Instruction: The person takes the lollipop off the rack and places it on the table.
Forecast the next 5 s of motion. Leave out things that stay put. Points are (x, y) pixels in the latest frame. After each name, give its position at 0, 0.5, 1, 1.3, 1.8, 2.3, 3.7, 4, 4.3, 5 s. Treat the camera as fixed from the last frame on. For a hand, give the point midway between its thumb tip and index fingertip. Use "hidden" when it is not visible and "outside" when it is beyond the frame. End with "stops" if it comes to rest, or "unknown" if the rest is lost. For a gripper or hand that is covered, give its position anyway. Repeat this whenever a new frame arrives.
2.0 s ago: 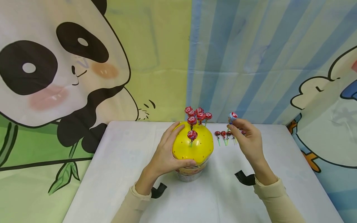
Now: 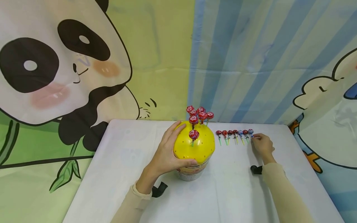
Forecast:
red wrapped lollipop: (194, 135) (194, 135) (194, 135) (194, 135) (194, 135) (193, 135) (229, 127) (229, 134) (226, 142) (223, 147)
right hand: (253, 137) (254, 138) (243, 126) (223, 133) (196, 143) (193, 145) (227, 138) (227, 141) (226, 149) (224, 154)

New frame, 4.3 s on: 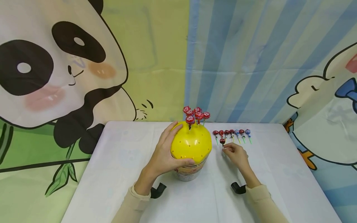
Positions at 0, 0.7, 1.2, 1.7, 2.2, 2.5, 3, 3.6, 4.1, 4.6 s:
red wrapped lollipop: (206, 115) (206, 115) (206, 115) (206, 115) (206, 115) (206, 115) (206, 115) (220, 120) (227, 137) (226, 144)
right hand: (223, 149) (221, 153) (222, 149) (214, 134) (206, 124) (204, 123) (203, 122) (218, 128) (228, 145) (227, 151)

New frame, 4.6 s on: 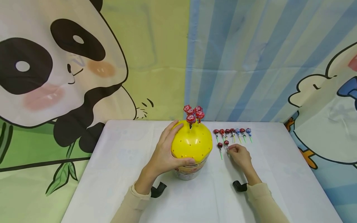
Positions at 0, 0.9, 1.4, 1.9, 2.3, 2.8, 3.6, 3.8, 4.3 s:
red wrapped lollipop: (200, 115) (200, 115) (200, 115) (200, 115) (203, 114) (216, 117) (235, 137) (235, 140) (231, 145)
right hand: (228, 150) (226, 141) (208, 127) (198, 123) (200, 122) (212, 124) (234, 143) (234, 147) (232, 151)

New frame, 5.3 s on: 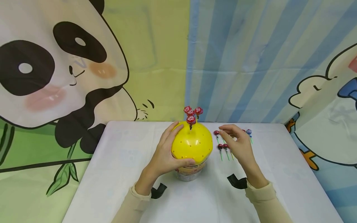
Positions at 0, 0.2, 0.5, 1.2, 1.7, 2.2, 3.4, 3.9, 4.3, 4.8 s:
red wrapped lollipop: (191, 120) (191, 120) (191, 120) (191, 120) (204, 115) (227, 118) (239, 143) (236, 146) stops
right hand: (219, 131) (209, 130) (195, 129) (189, 129) (201, 125) (222, 128) (240, 151) (237, 153) (238, 154) (229, 132)

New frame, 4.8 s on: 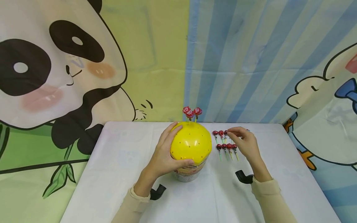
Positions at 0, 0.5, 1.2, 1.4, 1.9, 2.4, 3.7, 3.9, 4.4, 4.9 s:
red wrapped lollipop: (197, 111) (197, 111) (201, 109) (207, 106) (231, 120) (242, 133) (240, 146) stops
right hand: (228, 132) (200, 120) (198, 116) (204, 116) (228, 127) (242, 139) (243, 153) (243, 153) (241, 143) (218, 124)

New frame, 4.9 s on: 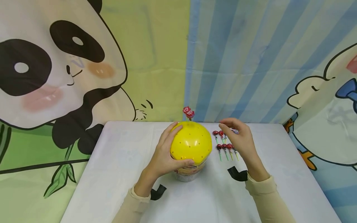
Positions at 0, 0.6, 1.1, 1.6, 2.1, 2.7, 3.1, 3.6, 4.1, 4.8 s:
red wrapped lollipop: (190, 115) (190, 114) (191, 112) (210, 110) (239, 120) (251, 138) (248, 144) (247, 146) (247, 145) hidden
right hand: (219, 124) (189, 120) (188, 119) (205, 118) (236, 127) (250, 143) (250, 150) (249, 152) (245, 136) (194, 115)

